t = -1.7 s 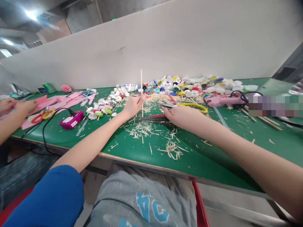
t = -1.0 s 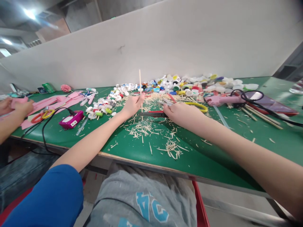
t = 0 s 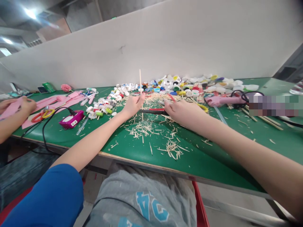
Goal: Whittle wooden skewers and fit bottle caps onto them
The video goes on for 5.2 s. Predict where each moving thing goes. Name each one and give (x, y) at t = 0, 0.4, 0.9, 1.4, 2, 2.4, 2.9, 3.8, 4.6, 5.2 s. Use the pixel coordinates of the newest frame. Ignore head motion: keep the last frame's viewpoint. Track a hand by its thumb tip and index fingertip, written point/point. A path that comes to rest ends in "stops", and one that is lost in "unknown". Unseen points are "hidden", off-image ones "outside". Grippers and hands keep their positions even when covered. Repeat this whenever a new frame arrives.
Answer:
red and black utility knife: (160, 111) (158, 112) (160, 117) (162, 110) (159, 113) (159, 113) (158, 113) (159, 110) (159, 113) (160, 119)
right hand: (168, 108)/(166, 107) (167, 109)/(165, 108) (172, 114)/(166, 112) (169, 106)/(168, 107) (169, 110)/(164, 108) (171, 111)/(164, 107) (169, 111)/(165, 109) (166, 105)/(170, 111) (171, 112)/(166, 110) (170, 115)/(167, 115)

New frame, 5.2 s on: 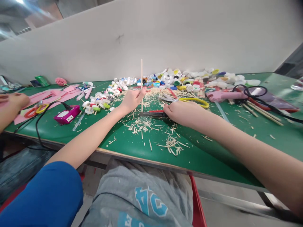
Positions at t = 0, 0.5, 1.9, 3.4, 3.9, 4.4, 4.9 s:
red and black utility knife: (160, 114) (161, 106) (159, 113) (160, 106) (160, 107) (159, 113) (161, 108)
right hand: (170, 110)/(168, 110) (169, 102)/(170, 104) (169, 110)/(168, 111) (169, 102)/(168, 102) (173, 106)/(165, 101) (169, 109)/(165, 108) (170, 104)/(168, 103)

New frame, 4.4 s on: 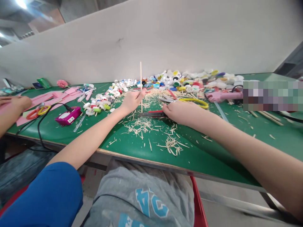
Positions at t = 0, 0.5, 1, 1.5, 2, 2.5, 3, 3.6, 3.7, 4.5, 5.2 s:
red and black utility knife: (159, 114) (161, 109) (160, 107) (159, 108) (160, 109) (160, 109) (160, 109) (160, 114) (161, 109) (160, 110) (160, 111)
left hand: (147, 89)/(138, 103) (148, 89)/(137, 104) (151, 91)/(137, 104) (151, 91)/(138, 103) (152, 91)/(139, 102) (148, 90)/(138, 103) (148, 90)/(138, 103) (149, 90)/(139, 103) (148, 90)/(138, 103) (149, 91)/(138, 102) (151, 91)/(144, 102)
right hand: (169, 110)/(165, 108) (170, 105)/(168, 104) (169, 101)/(171, 107) (175, 107)/(166, 103) (175, 109)/(167, 107) (157, 109)/(160, 108) (160, 111)/(151, 108) (160, 114)/(151, 111) (162, 111)/(151, 107) (159, 114)/(150, 106) (160, 115)/(149, 107)

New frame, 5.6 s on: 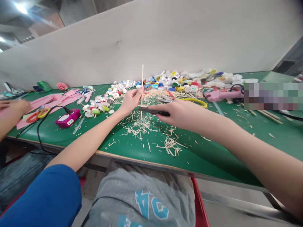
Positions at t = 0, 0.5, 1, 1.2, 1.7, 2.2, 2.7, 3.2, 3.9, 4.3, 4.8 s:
left hand: (144, 86)/(141, 101) (144, 87)/(141, 96) (144, 87)/(140, 97) (144, 87)/(141, 97) (144, 87)/(141, 97) (145, 87)/(142, 98) (145, 87)/(142, 98) (145, 87)/(141, 98) (145, 88)/(141, 98) (145, 88)/(142, 98) (146, 93)/(144, 103)

